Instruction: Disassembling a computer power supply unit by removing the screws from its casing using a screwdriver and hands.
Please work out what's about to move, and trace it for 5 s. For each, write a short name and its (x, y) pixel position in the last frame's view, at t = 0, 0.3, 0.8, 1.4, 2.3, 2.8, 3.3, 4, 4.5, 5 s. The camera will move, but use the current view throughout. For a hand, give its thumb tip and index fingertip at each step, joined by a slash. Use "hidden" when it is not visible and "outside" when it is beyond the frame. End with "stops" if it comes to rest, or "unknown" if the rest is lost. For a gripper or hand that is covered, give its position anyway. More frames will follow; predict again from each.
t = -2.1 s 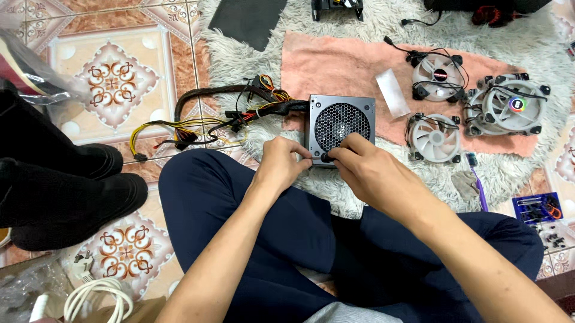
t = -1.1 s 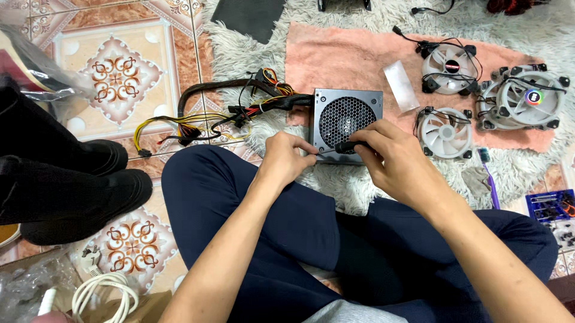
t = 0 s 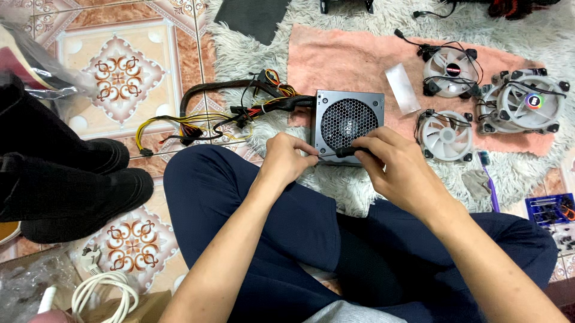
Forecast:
small black-handled screwdriver: (345, 152) (344, 150) (331, 148) hidden hidden hidden hidden hidden hidden hidden
left hand: (313, 159)/(316, 152) (313, 159)/(315, 151) (312, 159)/(316, 152) (314, 158)/(316, 151) (310, 155)/(307, 149) (320, 155)/(312, 158) (314, 155)/(305, 163) (313, 153)/(308, 161) (317, 164)/(307, 152) (319, 166)/(309, 151)
right hand: (358, 153)/(351, 145) (357, 151)/(349, 143) (339, 144)/(343, 149) (340, 147)/(339, 154) (334, 142)/(335, 151) (335, 137)/(322, 132) (323, 154)/(319, 142) (328, 146)/(329, 155) (331, 149)/(327, 149) (329, 151)/(333, 152)

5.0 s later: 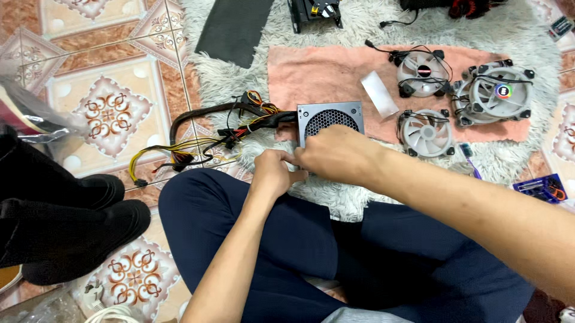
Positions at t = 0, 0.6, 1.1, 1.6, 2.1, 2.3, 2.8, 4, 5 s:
small black-handled screwdriver: hidden hidden hidden hidden hidden hidden (311, 144) (300, 96) (301, 95)
left hand: (307, 175)/(296, 163) (268, 140)/(278, 128) (293, 98)/(288, 93) (285, 105)/(285, 97) (287, 107)/(285, 99) (287, 108)/(287, 100) (295, 123)/(296, 115) (297, 115)/(299, 81) (298, 118)/(299, 89)
right hand: (312, 160)/(315, 161) (312, 163)/(301, 155) (313, 158)/(319, 158) (321, 159)/(308, 160) (310, 166)/(307, 162) (322, 160)/(310, 154) (318, 148)/(318, 144) (303, 98)/(312, 93) (306, 94)/(313, 91)

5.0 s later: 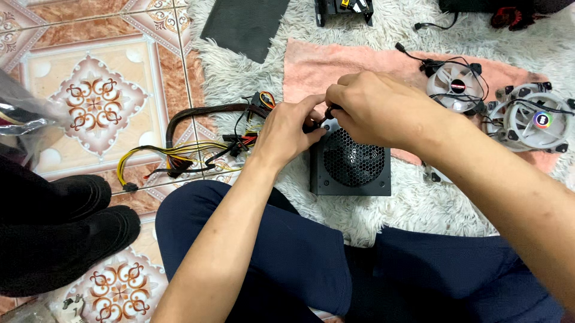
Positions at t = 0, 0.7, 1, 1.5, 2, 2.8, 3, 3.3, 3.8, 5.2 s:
left hand: (321, 134)/(326, 100) (329, 138)/(317, 118) (329, 138)/(318, 118) (325, 135)/(316, 121) (326, 136)/(317, 121) (329, 134)/(320, 120) (328, 135)/(320, 120) (327, 136)/(319, 120) (327, 136)/(319, 119) (332, 138)/(323, 121)
right hand: (338, 113)/(345, 109) (331, 113)/(351, 109) (338, 118)/(329, 103) (341, 106)/(324, 100) (340, 120)/(330, 110) (335, 106)/(313, 101) (315, 107)/(322, 100) (320, 111)/(336, 99) (335, 107)/(323, 105) (330, 116)/(342, 110)

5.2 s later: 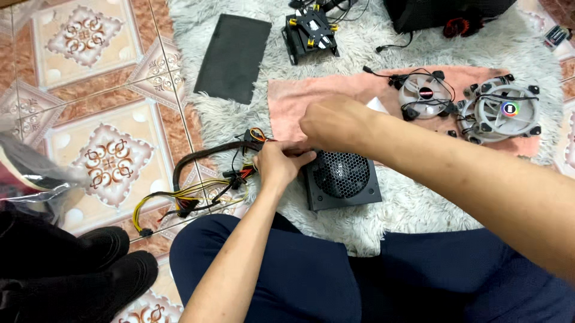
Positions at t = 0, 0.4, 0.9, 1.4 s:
right hand: (310, 140)/(319, 133) (312, 139)/(314, 142) (321, 125)/(311, 129) (319, 131)/(316, 137)

